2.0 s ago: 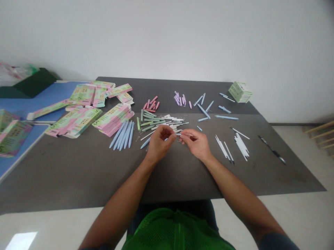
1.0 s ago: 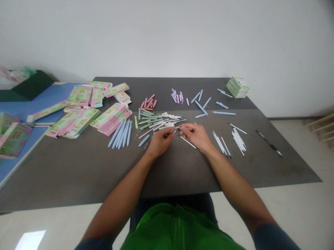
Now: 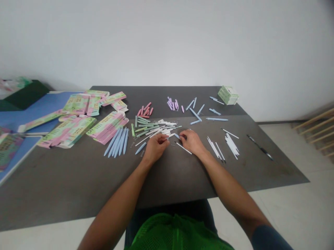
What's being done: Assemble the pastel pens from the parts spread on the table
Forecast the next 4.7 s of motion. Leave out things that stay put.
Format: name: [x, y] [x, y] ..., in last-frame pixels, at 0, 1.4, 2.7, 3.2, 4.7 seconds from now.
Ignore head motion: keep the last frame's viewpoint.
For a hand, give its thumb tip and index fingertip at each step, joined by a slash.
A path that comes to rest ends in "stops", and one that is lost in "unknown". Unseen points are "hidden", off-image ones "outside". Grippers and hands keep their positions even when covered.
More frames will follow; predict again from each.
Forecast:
light blue pen top section: [177, 136] [167, 140] hidden hidden hidden
light blue pen barrel: hidden [160, 144] [174, 135] [171, 138] [167, 151]
left hand: [170, 142]/[169, 139] [163, 134]/[162, 131] [166, 139]/[167, 132] [173, 143]/[173, 137] [167, 145]/[169, 140]
right hand: [182, 137]/[180, 137] [167, 143]/[166, 142] [177, 132]/[179, 127] [174, 133]/[176, 135] [174, 134]/[174, 135]

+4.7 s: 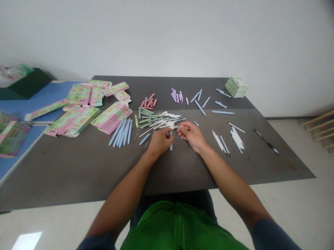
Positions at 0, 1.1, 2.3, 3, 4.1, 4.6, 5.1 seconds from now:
light blue pen front barrel: hidden [173, 127] [178, 132] [175, 133] [178, 134] [177, 131] [168, 125]
left hand: [171, 136]/[173, 131] [168, 130]/[166, 126] [177, 137]/[180, 139] [177, 135]/[181, 138] [177, 134]/[177, 132] [177, 134]/[177, 132] [169, 125]/[167, 122]
right hand: [178, 126]/[179, 127] [183, 123]/[180, 127] [182, 128]/[174, 125] [179, 129]/[175, 124] [177, 136]/[175, 130] [177, 135]/[176, 127] [180, 128]/[177, 127]

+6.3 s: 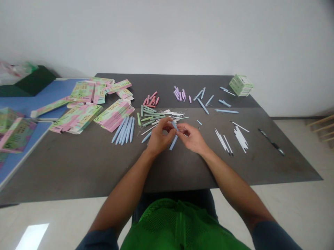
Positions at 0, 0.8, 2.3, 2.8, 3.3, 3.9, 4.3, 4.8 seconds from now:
white pen refill: [190, 137] [190, 137] [188, 134] [193, 128] [201, 121] [193, 126] stops
light blue pen front barrel: [174, 126] [173, 126] [176, 129] [176, 127] [180, 137] [178, 138] [178, 137] [178, 140]
left hand: [174, 131]/[172, 120] [174, 130]/[174, 129] [175, 131]/[179, 128] [177, 131]/[178, 130] [182, 139]/[184, 138] stops
right hand: [175, 134]/[174, 129] [207, 128]/[208, 129] [185, 136]/[185, 136] [189, 128]/[189, 129] [197, 117]/[197, 115] [185, 127]/[185, 128] [185, 126]/[184, 127] [183, 127]/[185, 130]

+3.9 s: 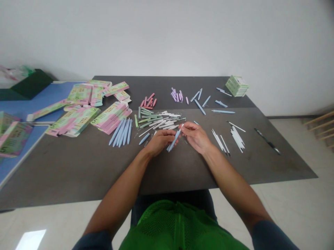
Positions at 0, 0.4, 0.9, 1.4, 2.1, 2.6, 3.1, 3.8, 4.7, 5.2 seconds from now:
light blue pen front barrel: [175, 140] [175, 138] [175, 141] [172, 139] [163, 136] [161, 134] [162, 133] [166, 137] [166, 136] hidden
light blue pen top section: [184, 128] [184, 128] [184, 128] [184, 128] [184, 128] [184, 128] [184, 128] [182, 124] [186, 123] [186, 137]
left hand: [176, 139]/[179, 138] [177, 138]/[179, 137] [178, 139]/[181, 138] [177, 129]/[177, 134] [165, 123]/[163, 127] [162, 121]/[161, 125] [163, 122]/[164, 126] [167, 124]/[170, 130] [170, 126]/[175, 127] [173, 129]/[175, 133]
right hand: [181, 128]/[181, 129] [181, 127]/[180, 128] [180, 128]/[182, 131] [175, 131]/[174, 133] [164, 150]/[165, 125] [169, 146]/[166, 125] [189, 129]/[188, 127] [186, 128]/[182, 127] [187, 127]/[184, 126] [185, 144]/[188, 143]

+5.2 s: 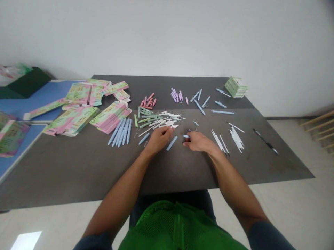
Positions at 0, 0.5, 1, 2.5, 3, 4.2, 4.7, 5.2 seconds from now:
light blue pen top section: [186, 137] [197, 122] [195, 124] [192, 125] [192, 123] [193, 119] [191, 120] [188, 123]
left hand: [173, 130]/[175, 134] [177, 133]/[176, 139] [179, 134]/[176, 143] [179, 133]/[176, 142] [173, 136]/[179, 133] [177, 137]/[178, 135] stops
right hand: [184, 144]/[188, 143] [187, 124]/[188, 128] [185, 123]/[184, 125] [182, 126]/[181, 126] [188, 125]/[183, 123] [195, 118]/[193, 114] [193, 119]/[190, 113] [189, 122]/[186, 115]

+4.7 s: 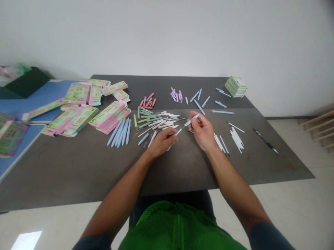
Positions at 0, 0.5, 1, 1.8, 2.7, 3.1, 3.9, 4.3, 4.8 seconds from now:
light blue pen top section: [191, 121] [188, 123] [188, 123] [188, 123] [182, 126] stops
left hand: [177, 138]/[178, 136] [177, 138]/[178, 136] [177, 138]/[178, 136] [177, 138]/[178, 136] [177, 137]/[177, 135] [177, 137]/[178, 135] [176, 138]/[179, 138] [181, 139]/[179, 132] [181, 141]/[175, 130]
right hand: [193, 119]/[190, 113] [189, 122]/[186, 116] [188, 123]/[185, 116] [188, 122]/[185, 116] [179, 127]/[180, 126] [177, 129]/[180, 131] [182, 126]/[180, 128] stops

